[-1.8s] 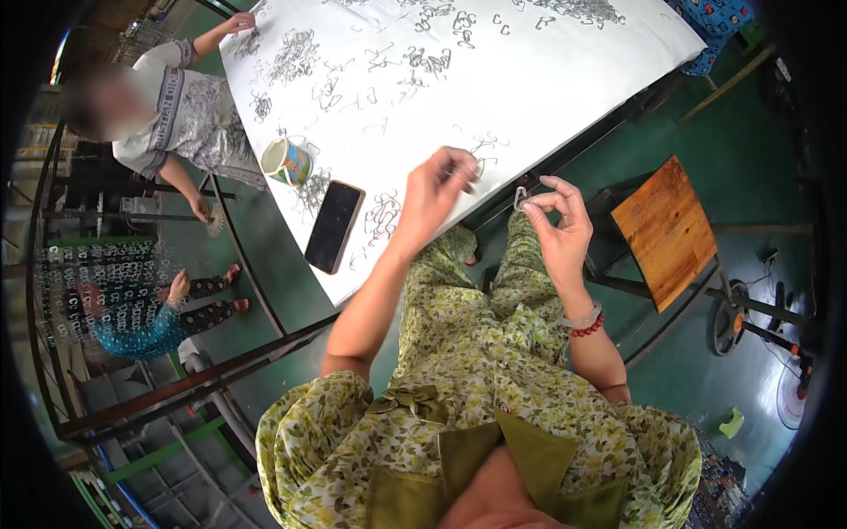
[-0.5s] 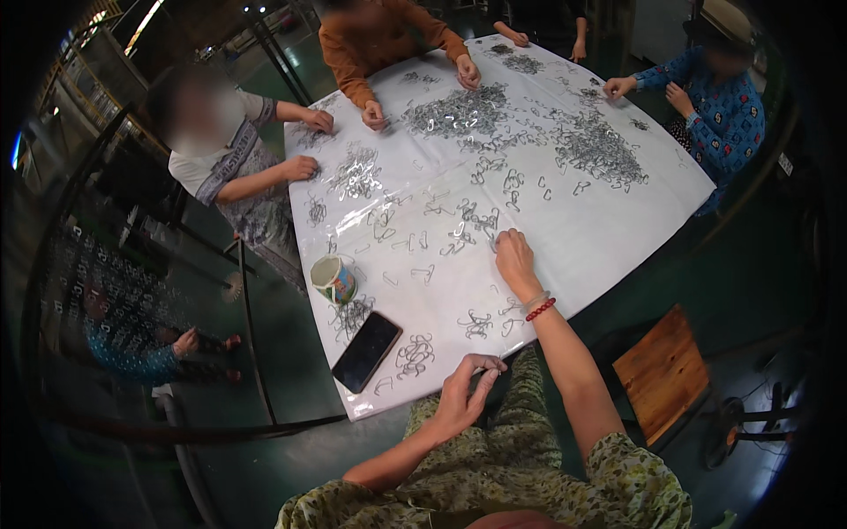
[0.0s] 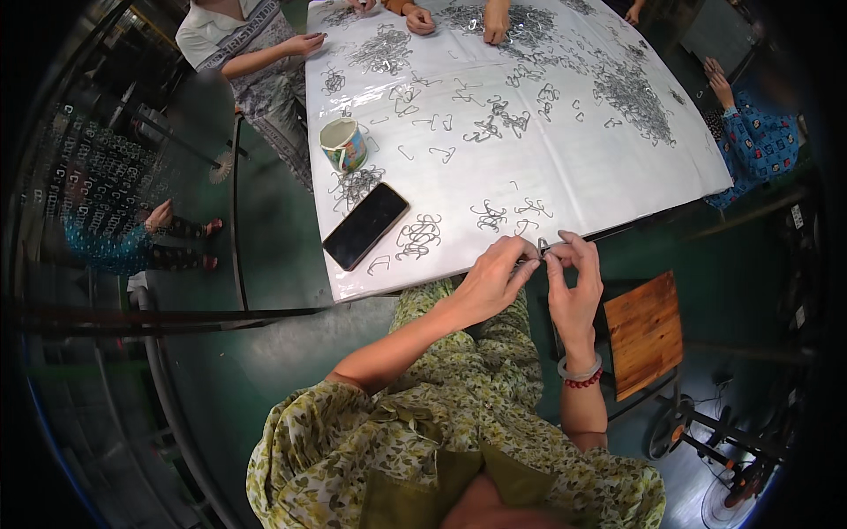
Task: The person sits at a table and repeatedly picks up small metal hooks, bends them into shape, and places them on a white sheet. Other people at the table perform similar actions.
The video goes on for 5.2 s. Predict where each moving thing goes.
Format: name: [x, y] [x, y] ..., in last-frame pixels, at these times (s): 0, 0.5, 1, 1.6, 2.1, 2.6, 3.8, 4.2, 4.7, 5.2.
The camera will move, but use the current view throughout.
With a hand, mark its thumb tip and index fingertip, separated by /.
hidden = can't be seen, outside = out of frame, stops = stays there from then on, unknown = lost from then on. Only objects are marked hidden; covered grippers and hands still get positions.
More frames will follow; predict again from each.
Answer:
chain of linked metal hooks: [541, 251] [533, 262] [539, 265] [532, 273] [539, 277] [536, 263] [515, 257] [547, 254] [539, 261] [557, 261]
small metal hook: [442, 155] [442, 155] [442, 155] [442, 155] [442, 155] [442, 155] [442, 155] [442, 155] [434, 154] [546, 265]
left hand: [533, 266]/[530, 256] [464, 165]/[452, 166] [441, 159]/[443, 153] [465, 162]/[465, 155] [514, 229]/[515, 224] [527, 262]/[527, 255] [512, 269]/[509, 259] [538, 276]/[534, 261] [424, 162]/[425, 154] [551, 259]/[549, 247]
right hand: [551, 255]/[562, 232] [545, 265]/[557, 250] [544, 271]/[555, 255] [539, 277]/[552, 260] [544, 281]/[559, 264] [539, 276]/[555, 259] [525, 192]/[535, 170] [558, 261]/[581, 243] [555, 260]/[574, 244] [562, 265]/[582, 249]

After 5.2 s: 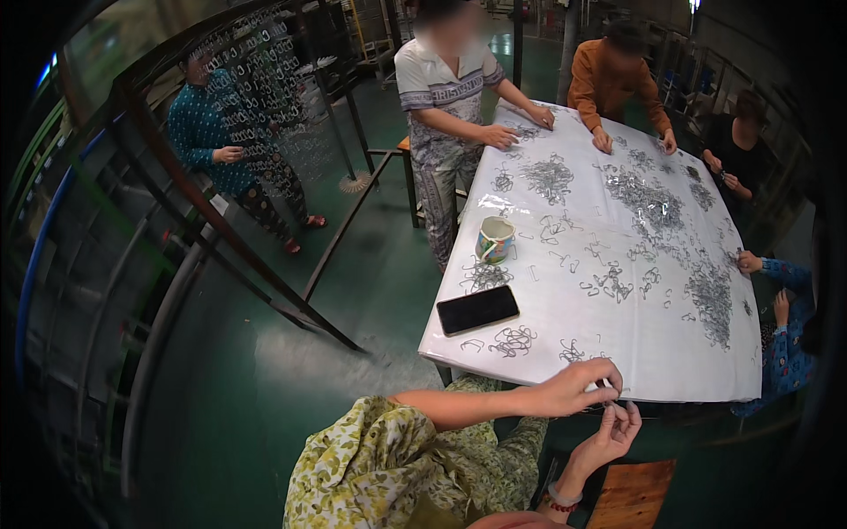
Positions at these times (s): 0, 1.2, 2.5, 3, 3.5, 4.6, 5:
chain of linked metal hooks: [607, 403] [581, 397] [601, 407] [622, 403] [614, 390] [619, 397] [613, 403]
small metal hook: [535, 272] [535, 272] [530, 268] [622, 395] hidden hidden hidden
left hand: [611, 395]/[613, 386] [575, 393]/[579, 388] [521, 270]/[523, 266] [618, 404]/[619, 396] [605, 388]/[609, 383] [606, 399]/[609, 391] [600, 372]/[610, 355]
right hand: [610, 408]/[628, 401] [617, 306]/[617, 304] [623, 404]/[626, 393] [625, 402]/[629, 399] [643, 379]/[648, 369] [632, 393]/[642, 380] [632, 399]/[638, 397]

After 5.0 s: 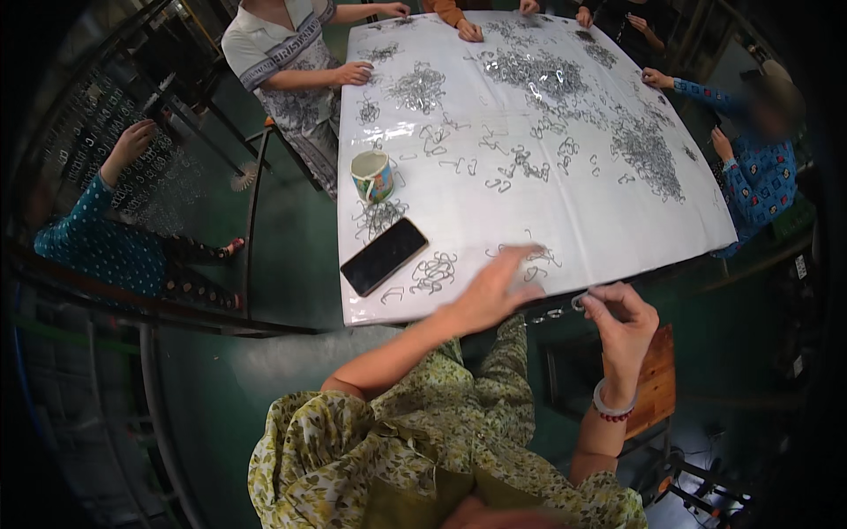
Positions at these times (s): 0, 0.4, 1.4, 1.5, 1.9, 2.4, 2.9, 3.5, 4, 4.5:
chain of linked metal hooks: [562, 309] [557, 304] [562, 297] [562, 296] [550, 301] [525, 307] [554, 290] [546, 307] [541, 311] [553, 319]
left hand: [536, 275]/[541, 254] [430, 168]/[431, 166] [556, 298]/[555, 291] [557, 299]/[556, 290] [545, 302]/[546, 295] [519, 308]/[519, 302] [547, 298]/[543, 289] [441, 156]/[433, 162] [472, 190]/[474, 187] [552, 313]/[554, 303]
right hand: [584, 298]/[590, 294] [575, 303]/[576, 291] [565, 304]/[567, 294] [561, 305]/[564, 295] [569, 231]/[567, 225] [533, 187]/[535, 188] [567, 279]/[569, 242] [558, 289]/[556, 281] [561, 302]/[560, 294] [563, 315]/[563, 306]

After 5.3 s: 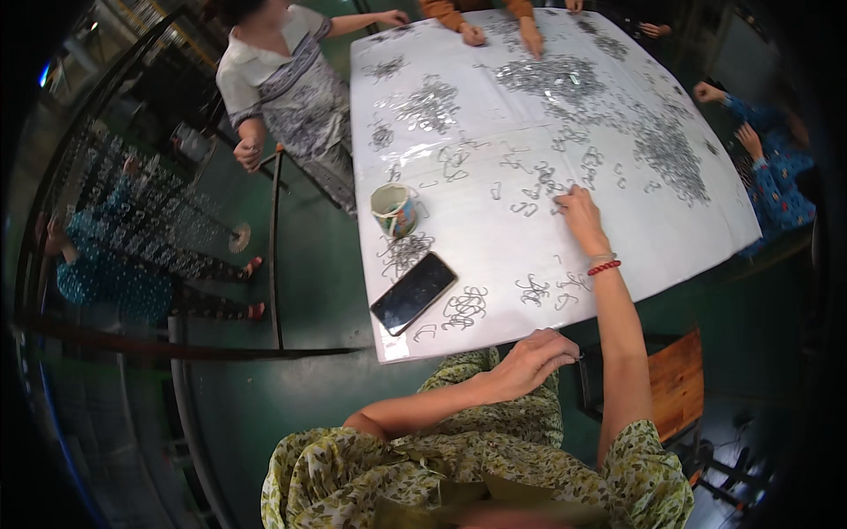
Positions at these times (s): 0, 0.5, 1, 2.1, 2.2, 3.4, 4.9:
chain of linked metal hooks: [577, 358] [585, 341] [588, 336] [591, 340] [588, 338] [596, 342] [582, 381]
left hand: [570, 360]/[573, 353] [579, 344]/[580, 336] [582, 343]/[580, 333] [393, 190]/[391, 187] [394, 189]/[392, 187] [474, 221]/[463, 201] [458, 216]/[455, 217]
right hand: [562, 208]/[557, 198] [599, 295]/[603, 291] [605, 337]/[612, 336] [594, 359]/[604, 354] [594, 356]/[604, 352] [608, 359]/[616, 355] [597, 386]/[608, 386]

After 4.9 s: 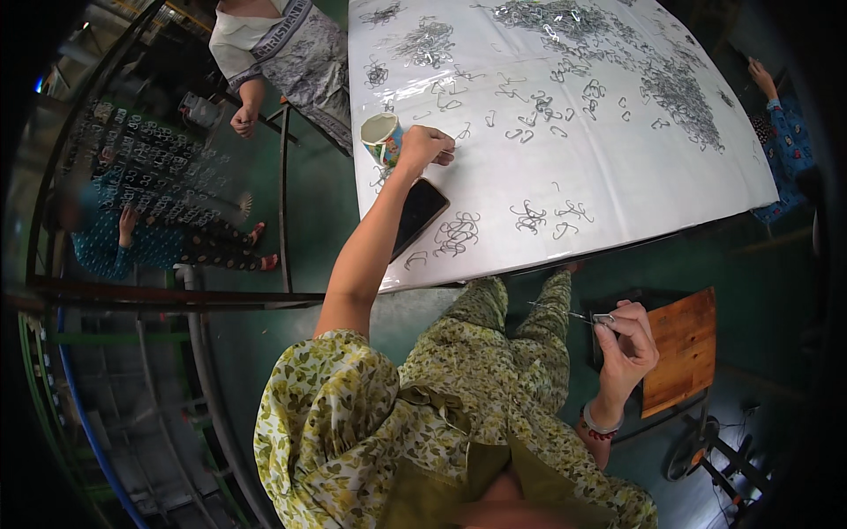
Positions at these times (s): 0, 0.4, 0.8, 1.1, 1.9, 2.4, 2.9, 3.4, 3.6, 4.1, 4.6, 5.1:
chain of linked metal hooks: [577, 315] [572, 315] [581, 307] [578, 300] [580, 300] [597, 293] [606, 271] [591, 294] [582, 291] [589, 252] [610, 255] [602, 266]
left hand: [455, 144]/[453, 145] [448, 174]/[450, 171] [453, 110]/[449, 107] [505, 182]/[509, 177] [531, 177]/[530, 173] [599, 282]/[600, 276] [595, 270]/[597, 264] [584, 294]/[588, 287] [575, 294]/[580, 287] [585, 259]/[587, 249] [599, 269]/[600, 257] [588, 276]/[591, 261]
right hand: [594, 324]/[606, 324] [584, 324]/[597, 325] [584, 323]/[599, 321] [588, 312]/[599, 308] [591, 307]/[598, 308] [587, 300]/[591, 300] [617, 265]/[620, 247] [569, 145]/[572, 140] [557, 142]/[558, 137] [615, 235]/[619, 200] [626, 250]/[639, 224] [616, 258]/[629, 240]

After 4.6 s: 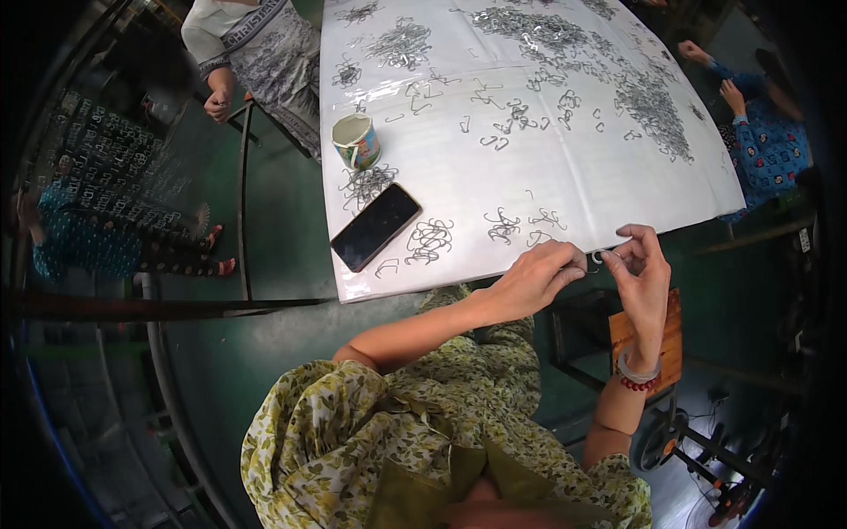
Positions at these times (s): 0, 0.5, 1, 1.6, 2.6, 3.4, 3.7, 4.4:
chain of linked metal hooks: [589, 262] [580, 273] [566, 271] [563, 284] [583, 281] [597, 290] [627, 299] [699, 511]
left hand: [578, 276]/[578, 264] [566, 282]/[568, 268] [453, 128]/[457, 126] [491, 181]/[485, 177] [575, 281]/[574, 272] [557, 176]/[561, 156] [479, 120]/[482, 111] [520, 134]/[520, 140]
right hand: [604, 257]/[618, 232] [595, 265]/[608, 248] [590, 277]/[593, 264] [591, 275]/[594, 266] [584, 289]/[586, 278] [627, 301]/[639, 294] [691, 340]/[700, 326] unknown

